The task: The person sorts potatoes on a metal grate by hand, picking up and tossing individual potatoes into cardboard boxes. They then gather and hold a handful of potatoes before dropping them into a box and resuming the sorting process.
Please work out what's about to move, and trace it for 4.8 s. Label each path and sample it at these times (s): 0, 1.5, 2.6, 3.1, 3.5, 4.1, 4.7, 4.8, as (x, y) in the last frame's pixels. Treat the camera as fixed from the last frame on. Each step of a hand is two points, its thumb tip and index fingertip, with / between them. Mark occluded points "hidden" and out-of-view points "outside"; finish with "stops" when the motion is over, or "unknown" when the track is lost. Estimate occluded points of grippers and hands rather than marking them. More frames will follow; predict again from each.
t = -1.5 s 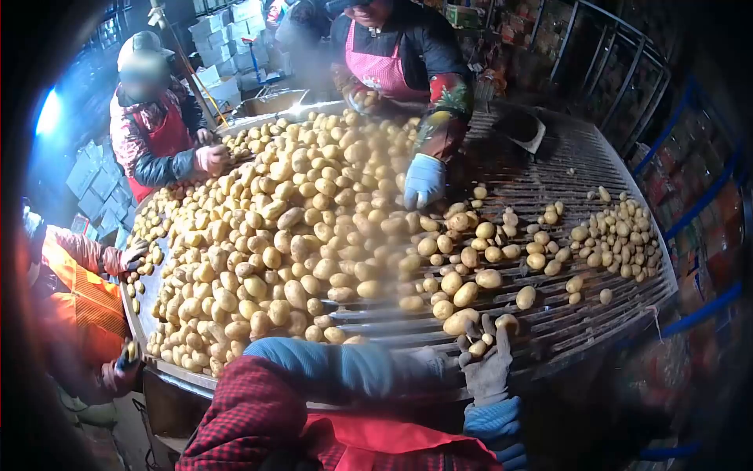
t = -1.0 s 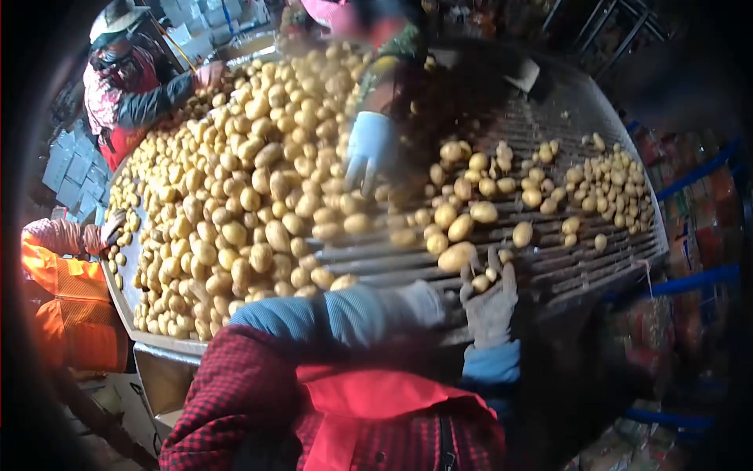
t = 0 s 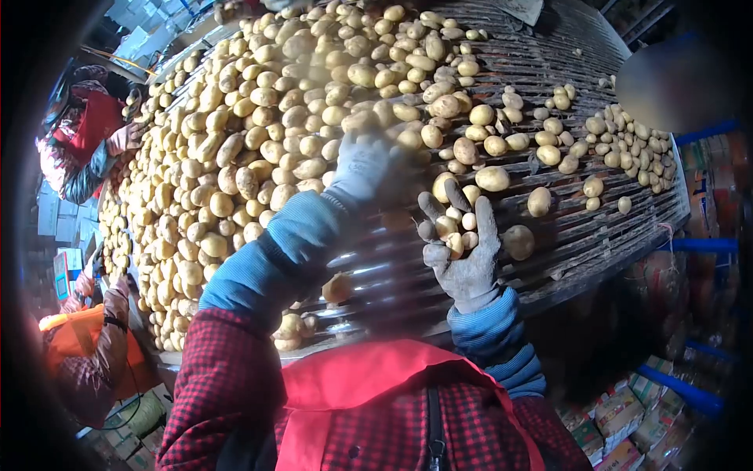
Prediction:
handful of small potatoes: (456, 232) (451, 230) (455, 227) (474, 222) (470, 223) (466, 225) stops
left hand: (403, 185)/(398, 160) (352, 192)/(354, 148) (407, 203)/(431, 184) (420, 207)/(428, 186) (396, 213)/(402, 198) (371, 159)/(377, 144) (383, 159)/(368, 149) (390, 163)/(378, 155)
right hand: (486, 200)/(449, 181) (481, 199)/(443, 183) (482, 198)/(447, 182) (507, 199)/(473, 177) (502, 199)/(469, 177) (500, 198)/(464, 177) stops

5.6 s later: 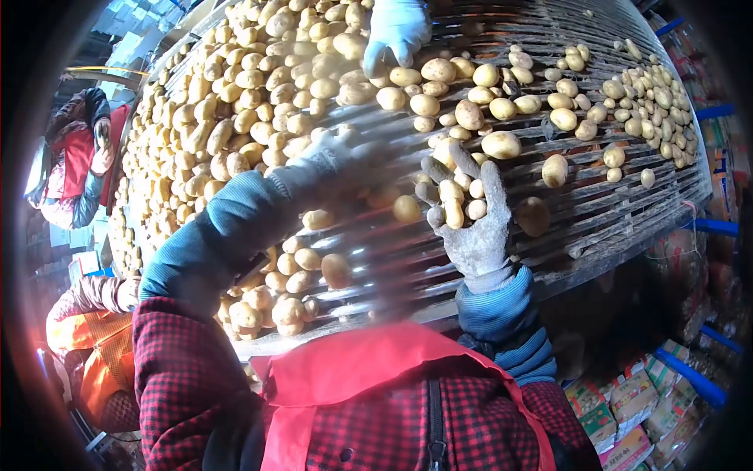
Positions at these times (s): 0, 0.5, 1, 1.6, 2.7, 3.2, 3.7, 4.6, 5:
handful of small potatoes: (460, 199) (447, 200) (439, 208) (437, 204) (212, 205) (186, 189) (199, 337) (246, 445) hidden
left hand: (377, 204)/(407, 178) (378, 193)/(386, 176) (370, 196)/(369, 182) (335, 156)/(327, 137) (179, 203)/(175, 192) (155, 195)/(150, 184) (218, 342)/(194, 350) (239, 444)/(230, 447) (212, 450)/(208, 456)
right hand: (494, 166)/(452, 147) (477, 164)/(437, 152) (465, 167)/(422, 156) (464, 161)/(431, 156) (185, 179)/(191, 185) (174, 163)/(172, 175) (204, 304)/(200, 321) (234, 428)/(241, 438) (202, 444)/(211, 450)

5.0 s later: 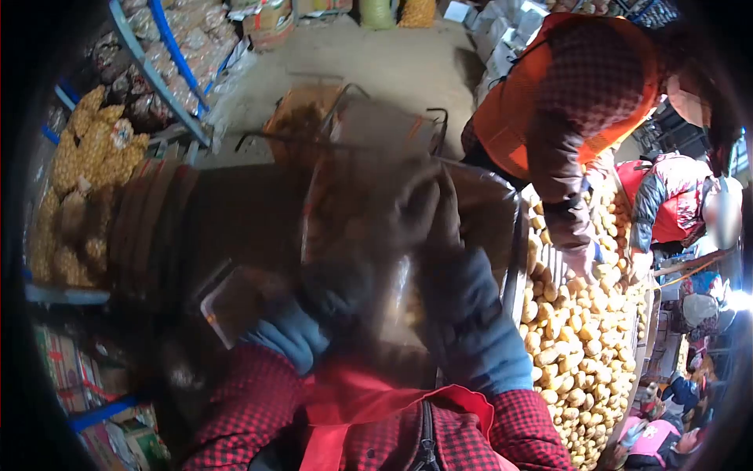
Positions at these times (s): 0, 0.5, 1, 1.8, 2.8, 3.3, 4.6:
left hand: (425, 188)/(421, 161) (404, 212)/(401, 189) (524, 433)/(539, 434) (516, 460)/(524, 460) (518, 460)/(526, 458) outside (550, 466)/(553, 467)
right hand: (439, 163)/(411, 157) (506, 278)/(495, 264) (506, 464)/(502, 446) outside outside stops

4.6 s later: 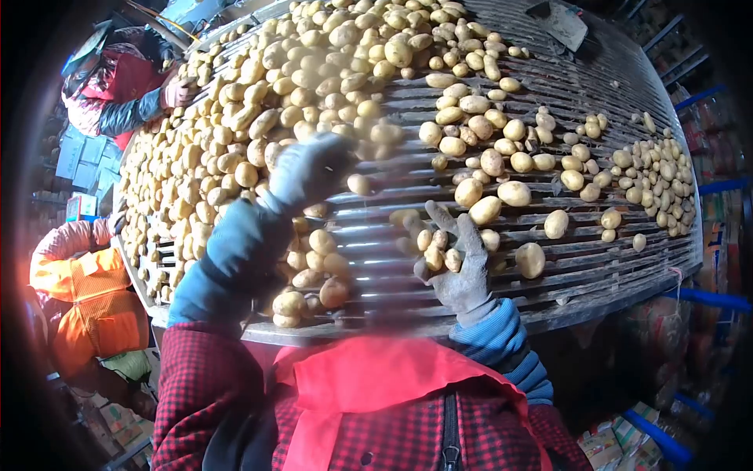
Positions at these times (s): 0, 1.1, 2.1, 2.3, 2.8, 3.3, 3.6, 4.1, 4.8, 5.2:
handful of small yellow and brown potatoes: (437, 250) (444, 246) (442, 244) (440, 241) (443, 244) (444, 247) (444, 246) (448, 247) (463, 247) (453, 236)
left hand: (350, 161)/(355, 148) (375, 167)/(393, 144) (382, 88)/(383, 77) (375, 90)/(369, 86) (367, 116)/(369, 105) (336, 146)/(344, 129) (392, 105)/(400, 89) (374, 135)/(366, 129) (463, 257)/(482, 219) (482, 156)/(502, 135)
right hand: (469, 215)/(432, 206) (477, 215)/(442, 203) (479, 216)/(441, 210) (479, 218)/(442, 210) (483, 214)/(439, 205) (483, 214)/(440, 205) (484, 220)/(449, 208) (479, 216)/(445, 210) (486, 222)/(454, 214) (495, 223)/(463, 222)

